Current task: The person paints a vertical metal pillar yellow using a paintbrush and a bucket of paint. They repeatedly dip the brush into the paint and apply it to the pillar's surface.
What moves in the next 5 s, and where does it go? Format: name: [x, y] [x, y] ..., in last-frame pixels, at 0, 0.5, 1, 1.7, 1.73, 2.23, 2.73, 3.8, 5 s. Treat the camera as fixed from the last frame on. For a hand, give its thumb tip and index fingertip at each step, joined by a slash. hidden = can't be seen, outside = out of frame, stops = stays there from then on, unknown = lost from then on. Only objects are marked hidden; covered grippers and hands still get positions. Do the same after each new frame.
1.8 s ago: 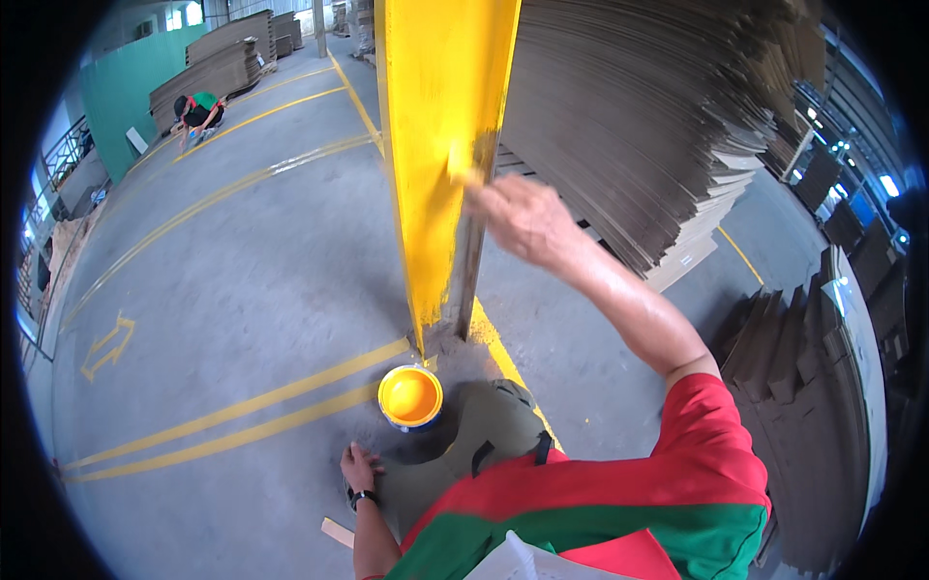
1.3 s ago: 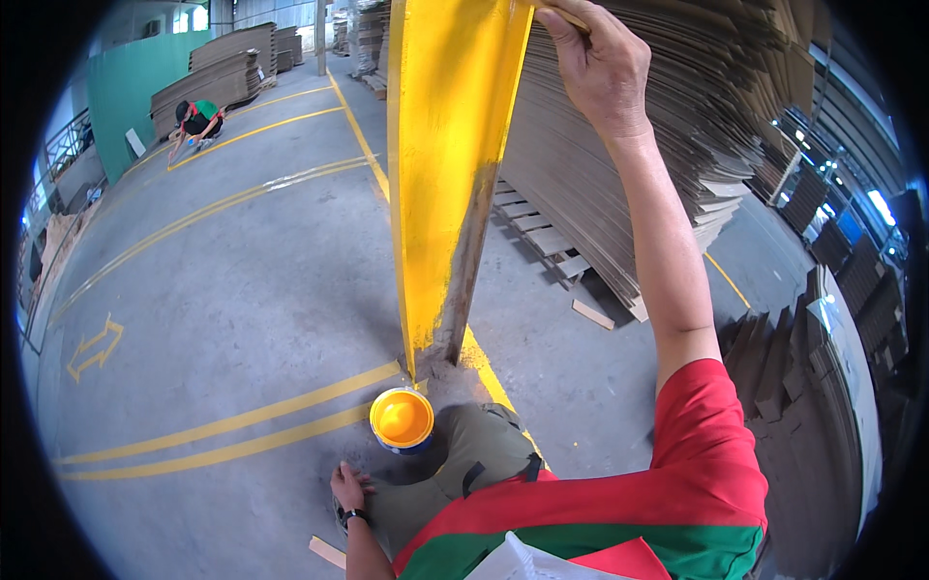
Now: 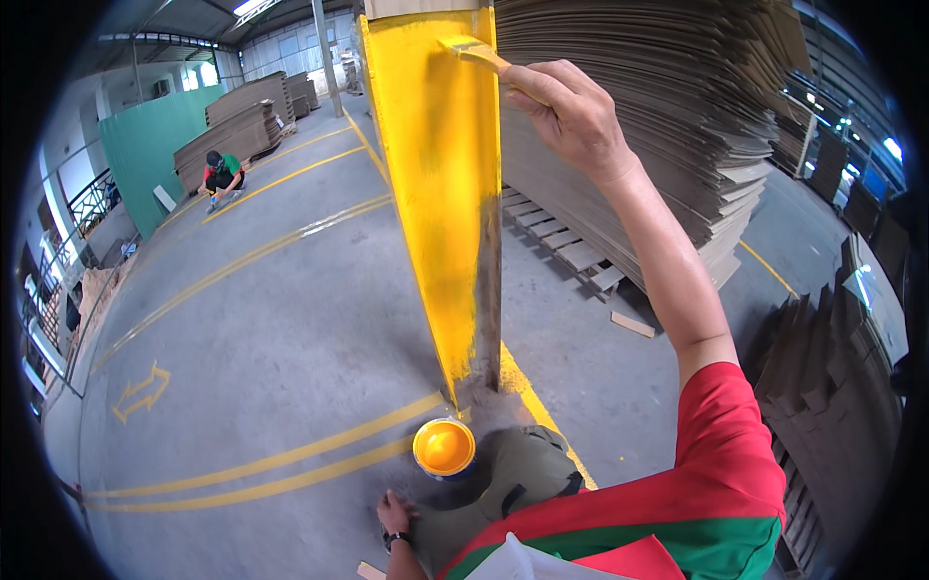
wooden-handled paintbrush: [480, 55] [488, 41] [458, 37] [445, 69] [444, 64] [428, 50] [457, 40] [421, 40] [432, 68]
right hand: [510, 97]/[505, 71] [514, 88]/[508, 63] [486, 89]/[480, 62] [471, 106]/[461, 82] [473, 105]/[463, 81] [460, 103]/[448, 78] [484, 82]/[473, 59] [445, 91]/[436, 68] [449, 131]/[448, 105]

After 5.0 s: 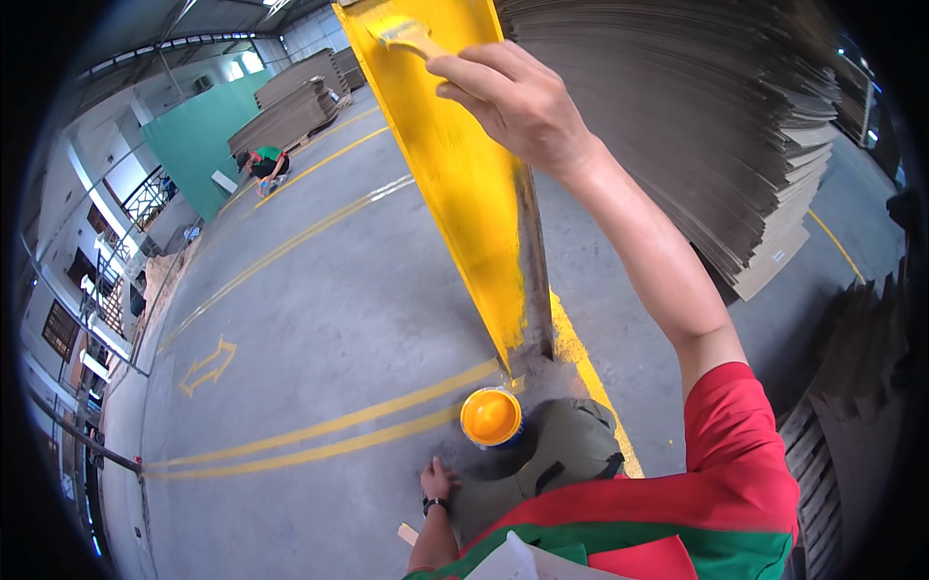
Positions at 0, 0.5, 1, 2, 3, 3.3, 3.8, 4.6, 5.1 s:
wooden-handled paintbrush: [415, 41] [493, 266] [474, 164] [493, 414] [497, 411] [502, 412] [512, 395] [499, 98] [488, 257]
left hand: [436, 457]/[443, 462] [435, 458]/[443, 464] [436, 458]/[445, 465] [438, 456]/[444, 459] [449, 489]/[453, 494] [441, 485]/[443, 483] stops
right hand: [451, 102]/[439, 76] [509, 278]/[493, 258] [502, 217]/[486, 203] [492, 413]/[495, 408] [499, 403]/[504, 401] [521, 408]/[515, 404] [547, 386]/[536, 395] [519, 124]/[512, 100] [506, 270]/[495, 252]

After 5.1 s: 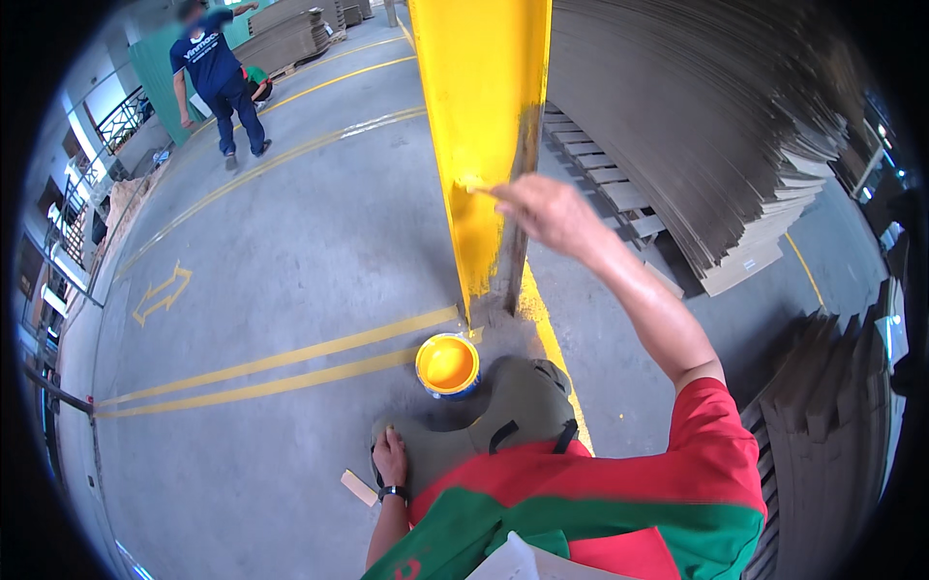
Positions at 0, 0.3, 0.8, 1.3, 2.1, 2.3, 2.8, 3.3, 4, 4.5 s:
wooden-handled paintbrush: [483, 188] [483, 192] [483, 198] outside outside [504, 100] [503, 161] [492, 251] [514, 105] [510, 149]
left hand: [388, 430]/[395, 431] [389, 432]/[395, 432] [389, 432]/[395, 433] [389, 431]/[395, 433] [392, 423]/[393, 423] [396, 412]/[392, 409] [411, 410]/[400, 409] [405, 417]/[397, 411] [372, 401]/[371, 396] [403, 437]/[396, 421]
right hand: [499, 205]/[492, 185] [523, 5]/outside [506, 220]/[494, 201] outside outside [521, 158]/[513, 135] [524, 198]/[518, 177] [515, 268]/[506, 254] [517, 172]/[501, 135] [529, 191]/[510, 166]

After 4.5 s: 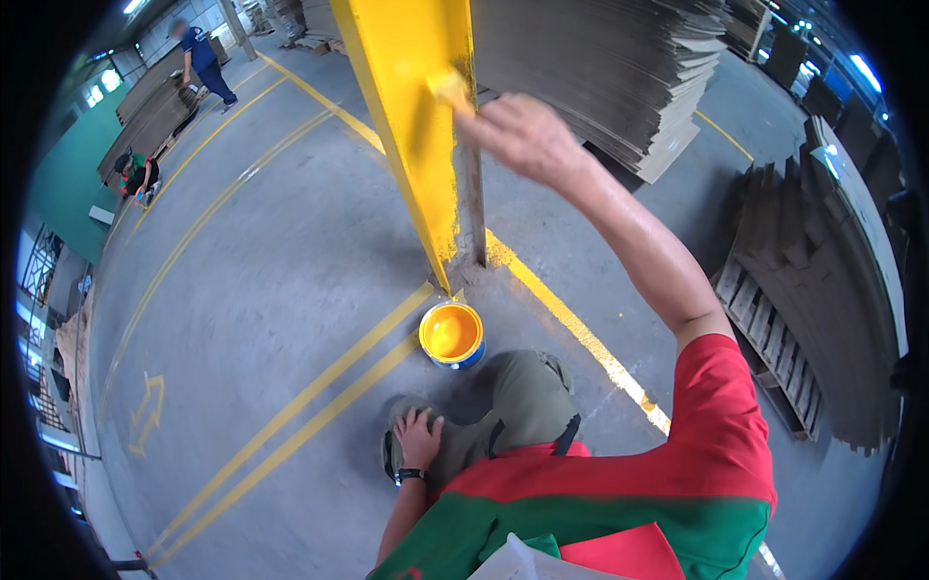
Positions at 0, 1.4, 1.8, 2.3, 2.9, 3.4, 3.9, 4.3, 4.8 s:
wooden-handled paintbrush: [457, 99] [450, 300] [449, 331] [468, 327] [480, 328] [492, 200] [462, 69] [462, 143] [460, 155]
left hand: [441, 422]/[426, 412] [434, 400]/[416, 396] stops
right hand: [485, 131]/[463, 113] [460, 291]/[462, 287] [444, 333]/[449, 329] [479, 335]/[477, 327] [513, 329]/[502, 334] [526, 203]/[517, 205] [480, 111]/[475, 93] [468, 158]/[467, 138] [474, 167]/[469, 152]

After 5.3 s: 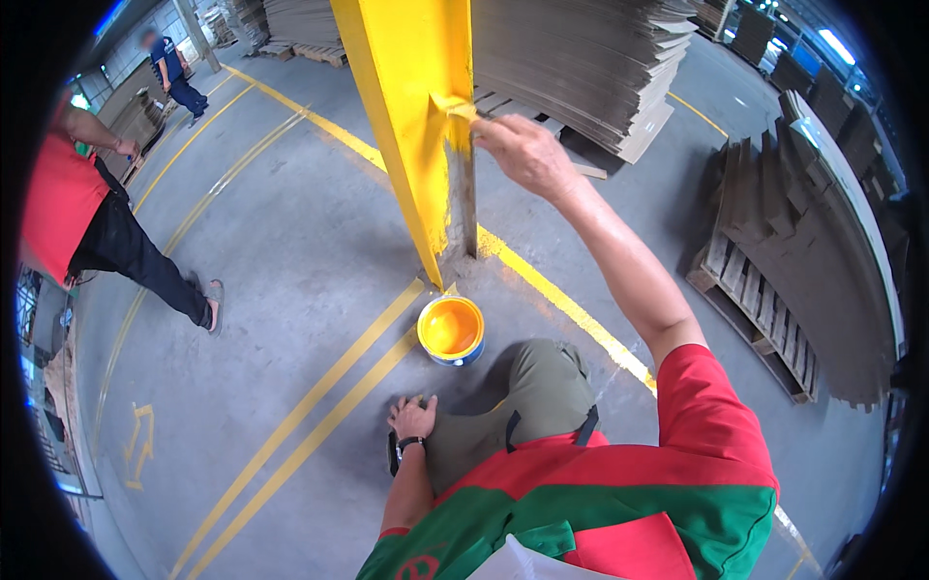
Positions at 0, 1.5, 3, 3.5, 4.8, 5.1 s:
wooden-handled paintbrush: [463, 112] [490, 130] [489, 209] [513, 126] [474, 319] [467, 320]
left hand: [434, 399]/[418, 397] [431, 401]/[415, 398] [430, 401]/[414, 398] [431, 403]/[415, 401] [437, 366]/[437, 367] [446, 368]/[444, 366]
right hand: [479, 140]/[475, 118] [505, 179]/[504, 159] [500, 227]/[491, 212] [517, 158]/[513, 140] [485, 308]/[485, 310] [483, 322]/[480, 316]

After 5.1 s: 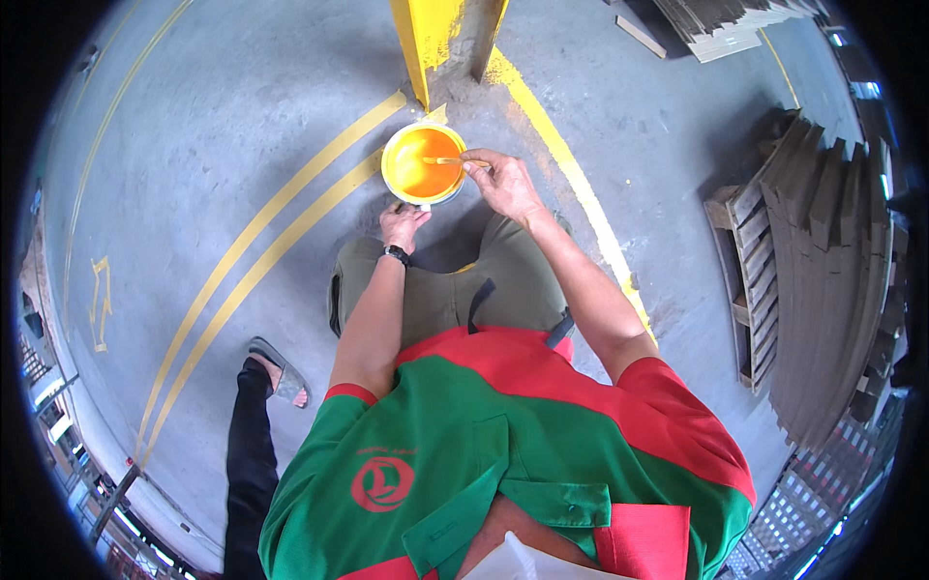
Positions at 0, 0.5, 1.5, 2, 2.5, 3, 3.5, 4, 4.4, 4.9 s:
wooden-handled paintbrush: [449, 159] [458, 160] [489, 17] outside [474, 50] [487, 10] outside outside outside outside
left hand: [411, 203]/[410, 199] [403, 212]/[406, 214] [367, 231]/[368, 225] stops
right hand: [469, 168]/[467, 158] [495, 154]/[481, 163] [497, 55]/[498, 35] outside [494, 85]/[483, 66] [507, 58]/[504, 35] [507, 19]/[509, 7] outside outside outside

